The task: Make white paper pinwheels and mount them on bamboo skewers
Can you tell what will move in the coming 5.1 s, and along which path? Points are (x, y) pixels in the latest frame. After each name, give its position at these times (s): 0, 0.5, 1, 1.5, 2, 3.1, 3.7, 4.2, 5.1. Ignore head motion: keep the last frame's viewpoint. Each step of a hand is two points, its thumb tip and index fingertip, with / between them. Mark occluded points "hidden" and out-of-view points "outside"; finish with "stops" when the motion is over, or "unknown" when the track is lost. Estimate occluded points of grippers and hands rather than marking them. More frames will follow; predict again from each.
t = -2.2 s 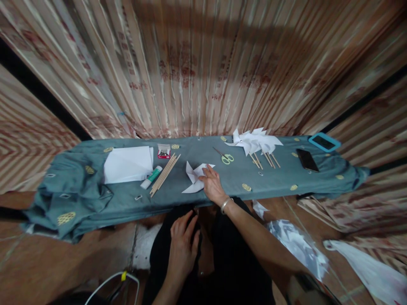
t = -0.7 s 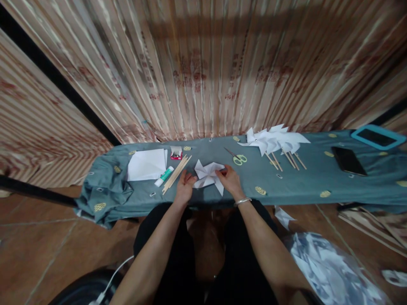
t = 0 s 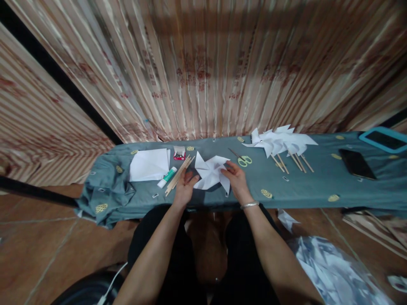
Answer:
white paper pinwheel: (211, 172) (211, 179) (210, 178) (210, 176) (210, 175) (212, 175) (213, 177) (212, 176) (214, 183)
left hand: (197, 176)/(187, 167) (211, 183)/(208, 180) (211, 180)/(206, 177) (211, 177)/(206, 175) (211, 177)/(207, 175) (211, 177)/(207, 176) (214, 179)/(209, 176) (214, 178)/(209, 176) (208, 187)/(211, 187)
right hand: (220, 170)/(225, 162) (221, 175)/(222, 164) (219, 176)/(222, 163) (217, 183)/(215, 180) (217, 181)/(216, 181) (217, 182)/(218, 184) (218, 180)/(218, 182) (217, 180)/(217, 181) (238, 170)/(238, 169)

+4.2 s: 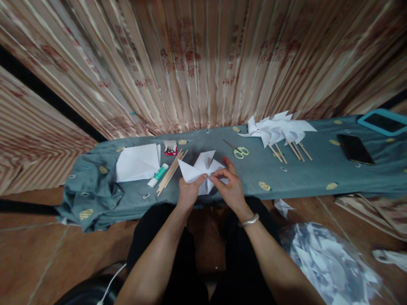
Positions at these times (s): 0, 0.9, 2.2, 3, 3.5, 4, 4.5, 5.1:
white paper pinwheel: (206, 173) (208, 181) (135, 174) (147, 174) (149, 173) (148, 174) stops
left hand: (208, 175)/(203, 172) (202, 185)/(205, 185) (136, 176)/(127, 171) (145, 177)/(141, 174) (148, 176)/(144, 174) (146, 177)/(143, 175) (145, 177)/(141, 175) (145, 177)/(139, 174)
right hand: (211, 177)/(212, 178) (233, 165)/(234, 163) (170, 151)/(172, 150) (170, 150)/(170, 150) (166, 154)/(166, 147) (167, 149)/(169, 150) stops

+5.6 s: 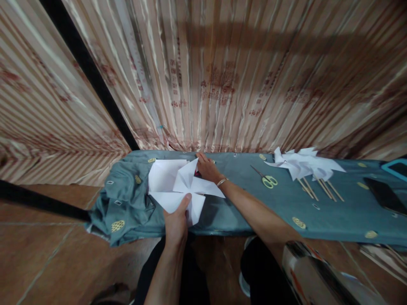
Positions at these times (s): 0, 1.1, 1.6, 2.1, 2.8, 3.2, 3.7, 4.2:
white paper pinwheel: (188, 191) (204, 189) (221, 186) (223, 187) (224, 189) (227, 191) (230, 193) (230, 193)
left hand: (189, 193)/(180, 189) (205, 192)/(197, 187) (222, 188)/(213, 186) (223, 189)/(214, 186) (224, 191)/(214, 189) (226, 193)/(220, 191) (230, 195)/(224, 193) (228, 195)/(223, 193)
right hand: (199, 167)/(198, 166) (247, 197)/(244, 199) (248, 199)/(244, 197) (247, 198)/(244, 198) (249, 200)/(245, 198) (252, 202)/(247, 202) (259, 198)/(256, 200) (257, 204)/(252, 203)

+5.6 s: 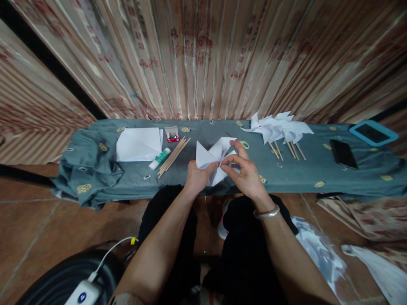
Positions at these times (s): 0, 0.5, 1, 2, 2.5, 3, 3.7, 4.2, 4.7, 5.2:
left hand: (219, 163)/(215, 163) (221, 165)/(216, 167) (221, 166)/(216, 169) (219, 169)/(215, 169) (219, 169)/(214, 168) (218, 167)/(212, 166) (217, 168)/(212, 166) (216, 166)/(211, 163) (212, 164)/(208, 164) (211, 163)/(207, 163)
right hand: (222, 166)/(222, 167) (223, 167)/(223, 168) (222, 168)/(223, 170) (221, 169)/(222, 170) (219, 168)/(220, 168) (219, 166)/(224, 154) (219, 168)/(230, 144) (216, 166)/(226, 143) (215, 163)/(224, 141) (215, 163)/(223, 142)

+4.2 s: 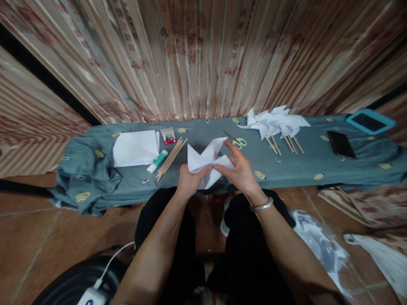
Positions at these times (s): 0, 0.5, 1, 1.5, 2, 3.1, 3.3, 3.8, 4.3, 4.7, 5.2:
white paper pinwheel: (211, 163) (208, 159) (207, 159) (207, 160) (208, 160) (207, 165) (207, 164) (207, 164) (205, 165) (201, 168) (207, 164)
left hand: (213, 166)/(209, 163) (209, 164)/(205, 164) (208, 163)/(205, 163) (209, 164)/(204, 162) (208, 164)/(204, 164) (205, 167)/(205, 164) (205, 165)/(204, 164) (205, 167)/(202, 170) (205, 168)/(202, 168) (204, 172)/(200, 169) (183, 164)/(186, 160)
right hand: (213, 166)/(223, 141) (213, 163)/(220, 140) (212, 163)/(219, 141) (209, 162)/(221, 141) (209, 163)/(215, 147) (209, 167)/(208, 164) (208, 164)/(209, 162) (206, 165)/(210, 165) (207, 165)/(209, 167) (205, 169)/(208, 171) (211, 164)/(212, 167)

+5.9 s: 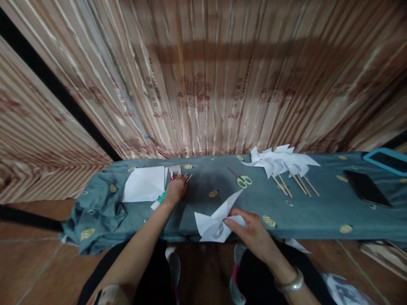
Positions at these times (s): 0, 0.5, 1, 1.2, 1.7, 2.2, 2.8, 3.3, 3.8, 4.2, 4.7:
white paper pinwheel: (219, 221) (217, 223) (214, 224) (215, 222) (222, 285) outside outside (219, 177) (227, 178) (225, 180) (233, 180)
bamboo skewer: hidden hidden (186, 187) (188, 186) (182, 236) outside (205, 270) (205, 159) (213, 169) (200, 164) (213, 173)
left hand: (186, 183)/(187, 183) (188, 184)/(188, 183) (188, 184)/(190, 186) (190, 184)/(192, 186) (191, 229)/(193, 220) outside (212, 274)/(215, 265) (206, 162)/(210, 158) (215, 170)/(217, 170) (201, 166)/(204, 164) (214, 173)/(217, 173)
right hand: (224, 219)/(225, 226) (223, 222)/(223, 227) (220, 223)/(221, 228) (220, 221)/(221, 226) (235, 277)/(224, 275) outside outside/(240, 289) (233, 178)/(223, 169) (233, 174)/(227, 161) (229, 180)/(223, 165) (235, 180)/(228, 169)

